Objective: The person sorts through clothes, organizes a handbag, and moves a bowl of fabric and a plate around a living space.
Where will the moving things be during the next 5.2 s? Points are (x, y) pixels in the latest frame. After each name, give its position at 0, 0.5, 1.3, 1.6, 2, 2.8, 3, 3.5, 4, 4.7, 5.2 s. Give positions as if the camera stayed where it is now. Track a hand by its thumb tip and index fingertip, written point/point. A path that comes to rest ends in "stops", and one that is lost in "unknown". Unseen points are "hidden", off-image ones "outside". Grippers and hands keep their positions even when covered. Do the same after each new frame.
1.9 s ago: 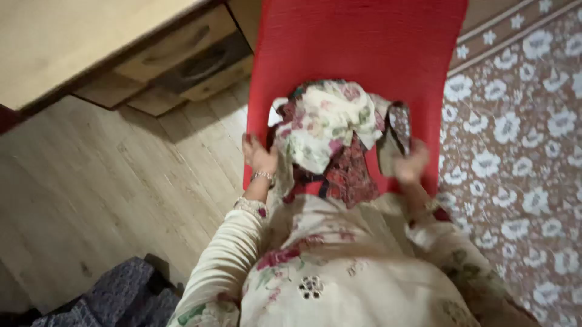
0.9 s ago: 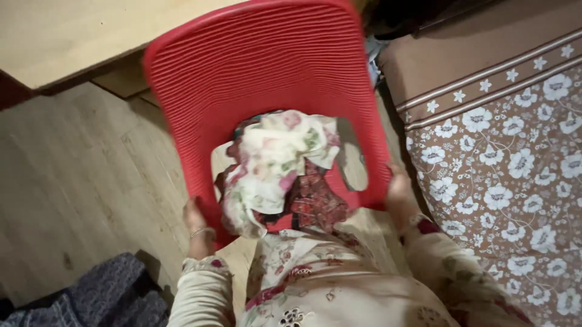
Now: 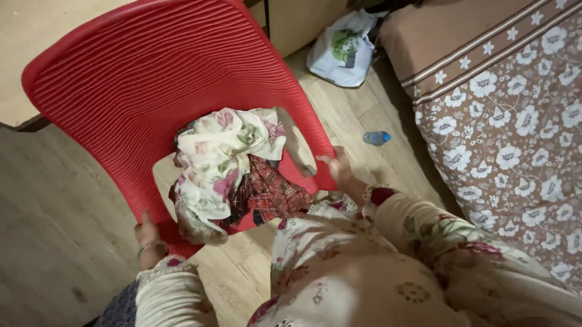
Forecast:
red plastic chair: (177, 109) (176, 104) (151, 134) (151, 134) (151, 134) hidden hidden hidden hidden hidden hidden
left hand: (146, 207)/(145, 217) (311, 170)/(304, 145) (421, 90)/(421, 61) (424, 55)/(419, 25) outside outside outside outside outside stops
right hand: (318, 156)/(326, 149) (321, 171)/(325, 152) (422, 95)/(423, 66) (443, 44)/(446, 12) outside outside outside outside outside outside outside

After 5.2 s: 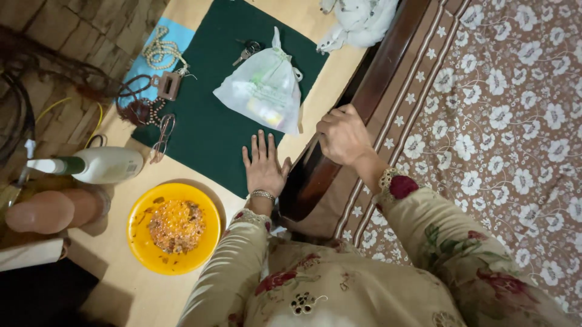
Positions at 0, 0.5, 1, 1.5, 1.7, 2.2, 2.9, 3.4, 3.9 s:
left hand: (287, 160)/(268, 135) (287, 159)/(269, 134) (289, 162)/(270, 137) (284, 164)/(266, 144) (304, 116)/(297, 93) (340, 25)/(325, 7) (337, 24)/(322, 1) outside outside
right hand: (320, 137)/(324, 138) (319, 138)/(323, 137) (321, 141)/(323, 141) (323, 141)/(324, 138) (355, 79)/(355, 73) outside outside outside outside

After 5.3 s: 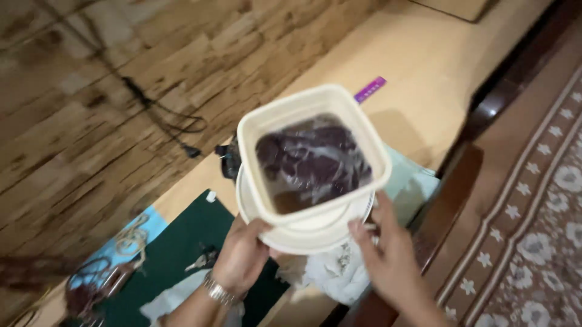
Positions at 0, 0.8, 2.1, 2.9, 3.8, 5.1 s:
cream square tub with dark contents: (313, 156) outside outside outside outside outside
white round plate: (305, 204) outside outside outside outside outside
left hand: (268, 222)/(273, 201) outside outside outside outside outside
right hand: (354, 224)/(378, 188) (333, 257)/(332, 235) outside outside outside outside

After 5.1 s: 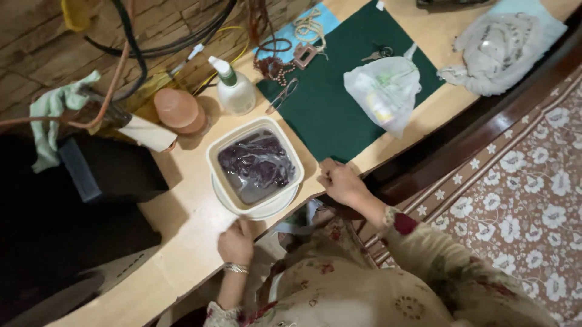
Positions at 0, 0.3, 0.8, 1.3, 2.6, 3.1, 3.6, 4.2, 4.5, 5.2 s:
dark and teal paisley handbag: (450, 3) (450, 3) (450, 3) (450, 3) outside (480, 83) (476, 132) (478, 228) (427, 252) outside
left hand: (243, 217)/(243, 228) (312, 217)/(311, 217) (359, 167)/(355, 166) (389, 137)/(382, 134) (389, 139)/(379, 139) (397, 87)/(410, 96) (428, 138)/(444, 106) (446, 258)/(483, 245) (397, 286)/(418, 265) outside
right hand: (321, 177)/(326, 168) (388, 163)/(391, 155) (398, 165)/(403, 163) (409, 119)/(414, 107) (465, 16)/(465, 11) (483, 131)/(505, 95) (432, 203)/(425, 198) (463, 199)/(434, 163) (388, 241)/(364, 230) (323, 312)/(302, 305)

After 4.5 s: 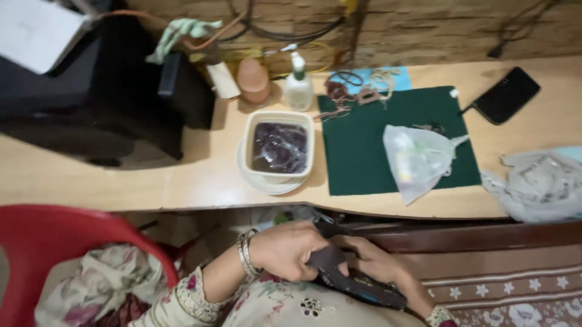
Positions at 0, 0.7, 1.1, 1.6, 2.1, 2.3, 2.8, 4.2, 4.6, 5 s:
dark and teal paisley handbag: (359, 282) (236, 279) (194, 274) (169, 276) (157, 277) (159, 277) (181, 279) (50, 239) (20, 230) (40, 237)
left hand: (313, 274)/(340, 270) (201, 297)/(217, 274) (141, 302)/(155, 280) (101, 313)/(116, 289) (71, 319)/(86, 295) (73, 317)/(89, 294) (99, 301)/(120, 285) outside outside outside
right hand: (338, 264)/(326, 246) (249, 272)/(239, 263) (223, 290)/(202, 266) (193, 287)/(181, 257) (187, 283)/(182, 259) (186, 287)/(183, 250) (206, 295)/(194, 253) (204, 258)/(195, 240) (94, 246)/(99, 228) (34, 253)/(38, 217)

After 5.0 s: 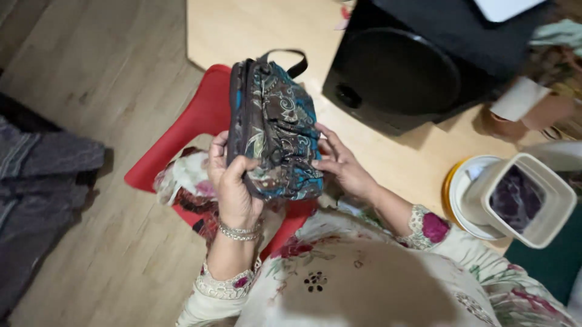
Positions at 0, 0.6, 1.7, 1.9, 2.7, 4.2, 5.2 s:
dark and teal paisley handbag: (276, 130) (229, 182) (237, 173) (237, 173) (237, 173) hidden hidden
left hand: (250, 159)/(233, 132) (207, 210)/(188, 196) (320, 187)/(319, 184) (370, 195)/(370, 190) (470, 264)/(475, 258) outside outside
right hand: (311, 161)/(313, 124) (276, 210)/(265, 193) (326, 206)/(320, 187) (367, 210)/(366, 196) (459, 267)/(465, 260) outside outside

